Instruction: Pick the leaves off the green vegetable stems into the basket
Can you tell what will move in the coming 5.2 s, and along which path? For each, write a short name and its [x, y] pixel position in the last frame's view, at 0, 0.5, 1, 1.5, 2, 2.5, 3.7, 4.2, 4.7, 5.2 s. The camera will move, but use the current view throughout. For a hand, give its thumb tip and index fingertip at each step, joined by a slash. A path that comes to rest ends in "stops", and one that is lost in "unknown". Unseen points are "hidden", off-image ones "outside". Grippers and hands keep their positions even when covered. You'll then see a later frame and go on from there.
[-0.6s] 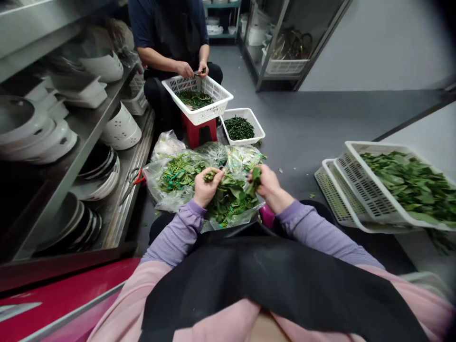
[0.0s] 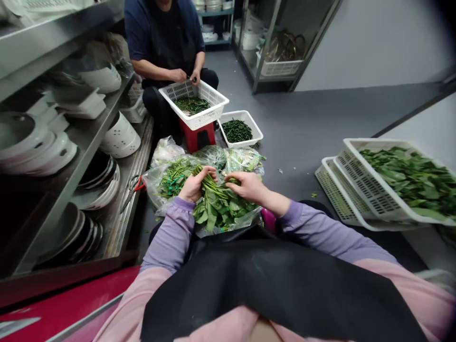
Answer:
bunch of leafy green stems: [219, 199] [226, 204] [216, 203] [226, 205] [226, 205] [228, 208] [225, 208] [226, 198] [192, 190] [225, 204]
left hand: [258, 167]/[263, 168] [275, 178]/[279, 173] [269, 182]/[268, 182] [278, 177]/[278, 179] [276, 180]/[272, 182] [277, 181]/[273, 182] [274, 179]/[270, 179] [281, 189]/[278, 187] [240, 162]/[239, 163] [273, 176]/[280, 173]
right hand: [277, 184]/[275, 182] [279, 182]/[277, 183] [309, 160]/[308, 159] [285, 189]/[287, 192] [294, 180]/[299, 186] [287, 186]/[289, 188] [288, 194]/[287, 197] [285, 190]/[287, 193] [299, 186]/[299, 190] [271, 185]/[268, 181]

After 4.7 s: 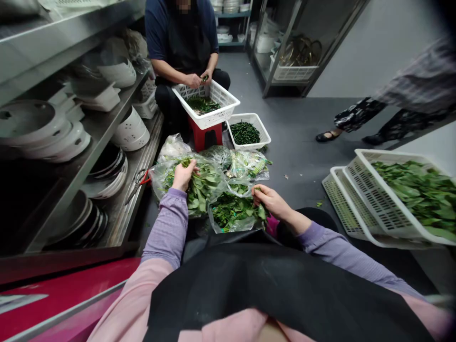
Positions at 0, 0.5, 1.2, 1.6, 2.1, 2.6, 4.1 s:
bunch of leafy green stems: [197, 182] [229, 199] [227, 195] [227, 198] [225, 203] [223, 204] [194, 182]
left hand: [246, 159]/[245, 160] [279, 175]/[285, 173] [270, 168]/[267, 171] [278, 190]/[277, 184] [279, 177]/[275, 179] [278, 179]/[273, 180] [243, 160]/[240, 161]
right hand: [304, 187]/[302, 191] [276, 184]/[273, 180] [293, 169]/[294, 171] [289, 177]/[293, 178] [284, 192]/[283, 194] [289, 195]/[292, 194] [310, 171]/[308, 177]

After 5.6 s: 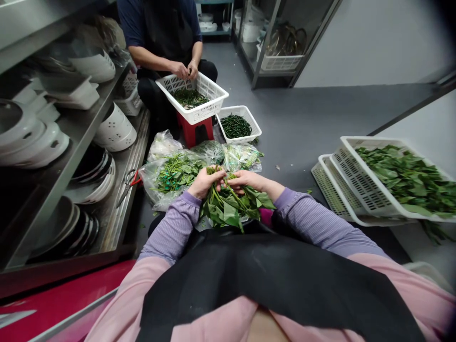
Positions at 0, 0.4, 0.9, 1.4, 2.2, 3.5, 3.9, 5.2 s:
bunch of leafy green stems: [224, 200] [216, 200] [227, 195] [192, 185] [225, 202] [224, 202] [231, 200] [273, 157]
left hand: [275, 170]/[276, 172] [269, 169]/[267, 172] [280, 182]/[276, 182] [239, 157]/[237, 158] [274, 171]/[282, 166] [277, 177]/[271, 181] [284, 186]/[278, 191] [299, 161]/[288, 165]
right hand: [278, 182]/[277, 186] [282, 189]/[282, 195] [283, 172]/[284, 177] [294, 169]/[292, 174] [271, 179]/[272, 180] [285, 193]/[284, 196] [289, 181]/[292, 186] [388, 158]/[386, 157]

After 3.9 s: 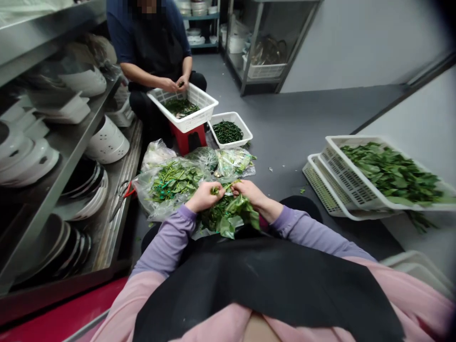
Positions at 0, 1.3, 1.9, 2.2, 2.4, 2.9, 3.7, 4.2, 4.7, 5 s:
bunch of leafy green stems: [224, 209] [264, 164] [222, 213] [210, 217] [210, 223] [211, 220] [216, 217] [208, 214] stops
left hand: [276, 192]/[271, 197] [289, 166]/[280, 170] [281, 191]/[279, 189] [268, 189]/[270, 186] [267, 188]/[267, 189] [267, 183]/[267, 186] [268, 180]/[267, 184] [260, 176]/[260, 179] [262, 179]/[259, 182] [263, 179]/[261, 182]
right hand: [282, 186]/[284, 190] [373, 158]/[371, 157] [284, 193]/[284, 198] [280, 190]/[278, 199] [275, 197]/[271, 199] [276, 200]/[271, 201] [274, 189]/[275, 193] [277, 192]/[276, 200] [279, 197]/[281, 204] [279, 194]/[284, 200]

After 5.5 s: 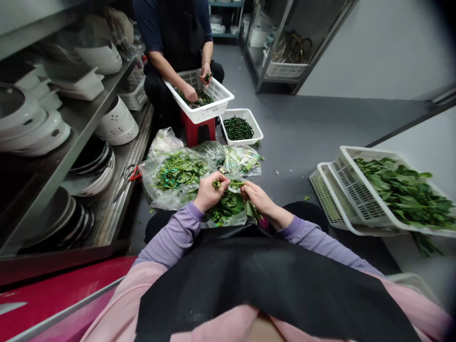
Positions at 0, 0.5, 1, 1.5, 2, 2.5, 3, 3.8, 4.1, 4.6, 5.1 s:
bunch of leafy green stems: [224, 198] [218, 206] [215, 196] [212, 194] [228, 200] [228, 198] [227, 201] [230, 201] [224, 193] [227, 198] [228, 198]
left hand: [281, 181]/[278, 184] [275, 176]/[271, 180] [261, 167]/[258, 171] [254, 157]/[258, 162] [280, 174]/[280, 171] [281, 177]/[280, 173] [279, 178]/[279, 175] [283, 182]/[286, 172] [271, 171]/[271, 169] [278, 177]/[279, 173] [276, 178]/[279, 176]
right hand: [290, 186]/[294, 191] [290, 202]/[296, 203] [307, 171]/[313, 179] [290, 182]/[290, 181] [276, 180]/[274, 180] [281, 178]/[282, 180] [283, 179]/[281, 181] [281, 181]/[283, 182] [302, 165]/[303, 169] [279, 189]/[279, 184] [289, 185]/[287, 183]

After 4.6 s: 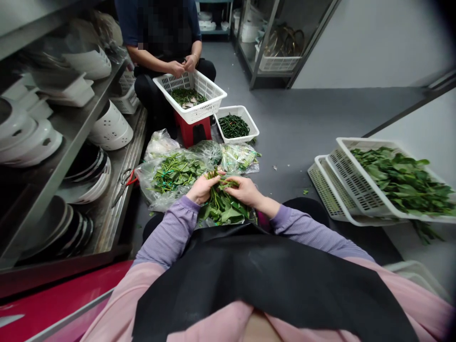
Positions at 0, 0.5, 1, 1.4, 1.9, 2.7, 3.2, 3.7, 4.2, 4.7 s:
bunch of leafy green stems: [222, 201] [224, 201] [217, 204] [221, 206] [224, 205] [221, 203] [217, 202] [229, 198] [193, 180] [210, 195]
left hand: [273, 177]/[274, 173] [271, 178]/[274, 176] [274, 178]/[273, 181] [274, 178]/[275, 181] [274, 179]/[271, 182] [270, 173]/[266, 177] [268, 172]/[265, 175] [279, 189]/[277, 187] [241, 162]/[238, 166] [258, 162]/[264, 165]
right hand: [275, 189]/[275, 184] [284, 184]/[282, 183] [280, 194]/[276, 199] [278, 193]/[277, 195] [288, 181]/[289, 186] [286, 187]/[286, 191] [285, 192]/[286, 197] [287, 182]/[289, 187] [296, 185]/[300, 189] [297, 176]/[295, 180]

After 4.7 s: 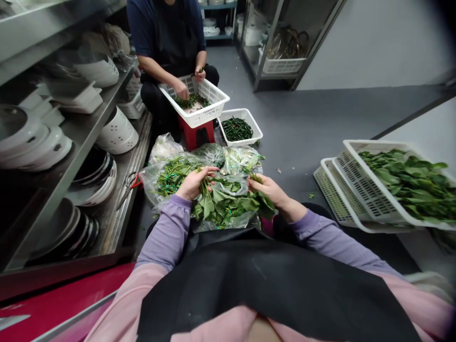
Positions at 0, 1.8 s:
bunch of leafy green stems: [212, 199] [227, 206]
left hand: [259, 167]/[266, 169] [278, 179]/[272, 182]
right hand: [298, 181]/[297, 184] [287, 187]/[285, 190]

